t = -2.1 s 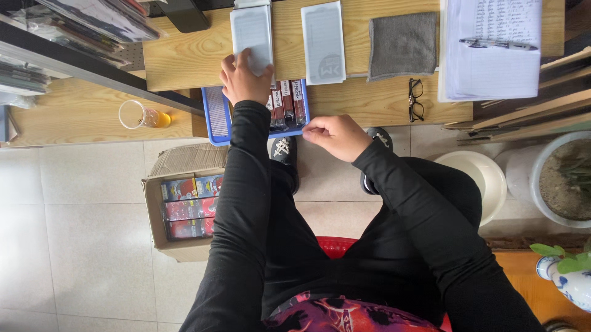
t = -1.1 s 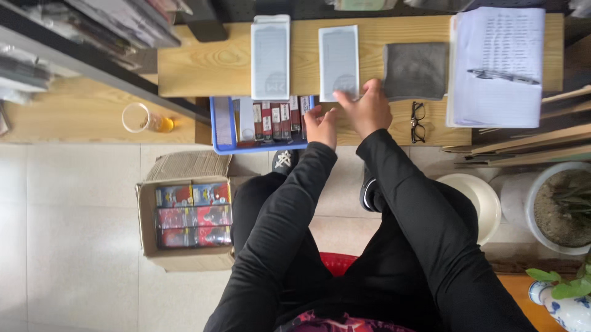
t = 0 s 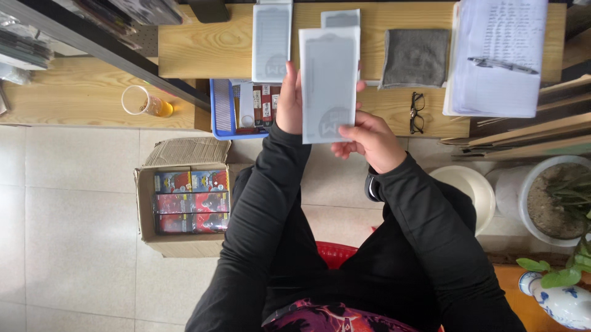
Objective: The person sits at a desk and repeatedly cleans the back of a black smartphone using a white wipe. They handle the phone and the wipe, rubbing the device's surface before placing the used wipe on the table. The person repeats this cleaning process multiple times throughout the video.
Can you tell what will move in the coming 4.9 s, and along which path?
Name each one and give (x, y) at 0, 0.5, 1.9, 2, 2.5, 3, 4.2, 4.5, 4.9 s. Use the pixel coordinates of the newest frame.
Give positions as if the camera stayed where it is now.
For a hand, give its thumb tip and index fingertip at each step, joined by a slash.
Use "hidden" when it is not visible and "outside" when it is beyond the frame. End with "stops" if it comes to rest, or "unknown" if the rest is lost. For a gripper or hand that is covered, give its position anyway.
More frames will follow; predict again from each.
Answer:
translucent white sleeve with round logo: (329, 85) (342, 114) (365, 154) (366, 150) (386, 164) (381, 171) (333, 136) (315, 121) (299, 115)
black glass screen protector: hidden hidden (399, 122) (401, 118) (417, 110) (433, 111) (358, 131) (342, 118) (322, 109)
left hand: (288, 65)/(346, 53) (318, 92)/(370, 94) (362, 139)/(386, 142) (364, 137)/(385, 136) (380, 165)/(414, 153) (379, 142)/(419, 154) (339, 113)/(376, 116) (317, 101)/(360, 98) (296, 92)/(339, 88)
right hand: (340, 132)/(335, 134) (341, 148)/(340, 160) (427, 124)/(391, 130) (427, 122)/(386, 126) (463, 78)/(421, 65) (491, 70)/(446, 70) (383, 139)/(375, 92) (347, 171)/(332, 126) (323, 197)/(303, 159)

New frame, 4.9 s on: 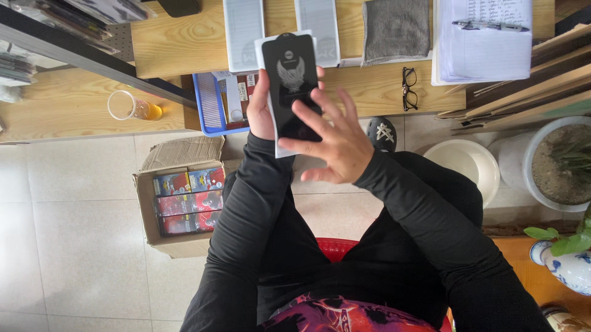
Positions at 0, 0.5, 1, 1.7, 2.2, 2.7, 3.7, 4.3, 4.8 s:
translucent white sleeve with round logo: (272, 100) (316, 118) (278, 100) (316, 121) (273, 98) (305, 115) (296, 111) (303, 111) (280, 101)
black glass screen protector: (294, 89) (338, 117) (303, 92) (339, 119) (295, 89) (327, 110) (324, 104) (327, 106) (298, 89)
left hand: (264, 74)/(309, 65) (324, 102)/(355, 104) (275, 78)/(323, 73) (325, 99)/(362, 108) (263, 71)/(313, 72) (304, 87)/(339, 73) (300, 94)/(343, 84) (300, 85)/(341, 81) (268, 71)/(311, 58)
right hand: (304, 183)/(280, 145) (364, 124)/(347, 73) (307, 185)/(285, 145) (365, 118)/(346, 66) (304, 186)/(278, 147) (334, 149)/(307, 103) (368, 104)/(355, 51) (363, 101)/(351, 54) (338, 129)/(322, 82)

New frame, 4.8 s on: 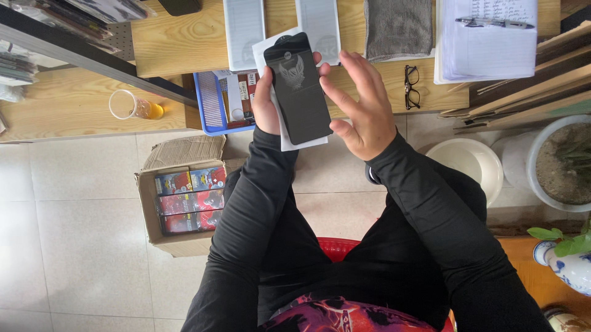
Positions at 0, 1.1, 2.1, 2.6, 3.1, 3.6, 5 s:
translucent white sleeve with round logo: (280, 101) (261, 99) (274, 99) (311, 106) (330, 108) (326, 100) (324, 103)
black glass screen protector: (298, 89) (277, 78) (289, 84) (330, 117) (344, 111) (351, 104) (367, 99)
left hand: (269, 72)/(311, 58) (237, 66)/(278, 43) (256, 71)/(295, 55) (319, 98)/(320, 51) (357, 122)/(340, 63) (343, 110)/(330, 59) (323, 95)/(344, 83)
right hand: (339, 130)/(322, 82) (324, 164)/(303, 126) (316, 180)/(296, 142) (342, 148)/(319, 113) (356, 96)/(359, 52) (369, 78)/(354, 55) (401, 69)/(365, 51)

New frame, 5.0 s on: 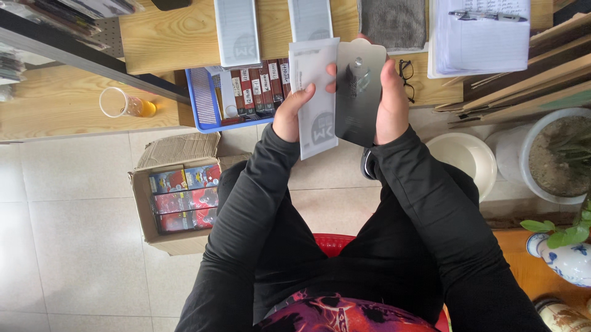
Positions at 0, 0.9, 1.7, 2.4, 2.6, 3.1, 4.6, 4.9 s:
translucent white sleeve with round logo: (315, 97) (317, 103) (319, 99) (327, 91) (329, 86) (333, 94) (331, 108) (329, 113)
black glass screen protector: (358, 93) (359, 97) (358, 98) (386, 81) (385, 82) (378, 85) (393, 61) (386, 62)
left hand: (314, 89)/(335, 77) (324, 85)/(334, 80) (325, 88)/(333, 84) (321, 84)/(312, 101) (324, 89)/(318, 99) (330, 99)/(331, 98) (334, 94)/(336, 88) (340, 99)/(341, 94)
right hand: (393, 62)/(356, 44) (399, 62)/(352, 47) (393, 77)/(353, 50) (423, 64)/(392, 25) (421, 70)/(396, 24) (405, 66)/(402, 20) (442, 35)/(438, 20) (420, 39)/(434, 24)

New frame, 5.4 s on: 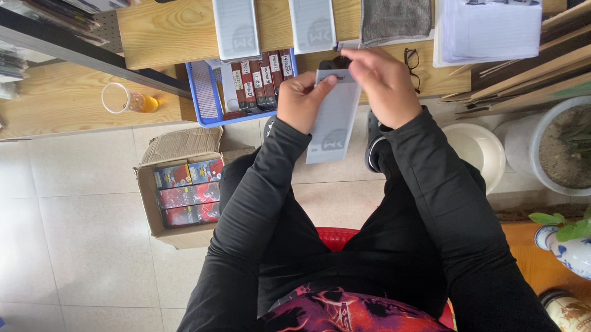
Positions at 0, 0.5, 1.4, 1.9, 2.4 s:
translucent white sleeve with round logo: (332, 116) (331, 114) (311, 84) (319, 83) (353, 102)
left hand: (335, 83)/(337, 84) (328, 77)/(331, 80) (305, 65)/(306, 65) (303, 63)/(304, 81) (343, 88)/(328, 100)
right hand: (357, 65)/(345, 51) (342, 92)/(343, 72) (321, 136)/(318, 131) (317, 130)/(310, 126) (361, 64)/(366, 86)

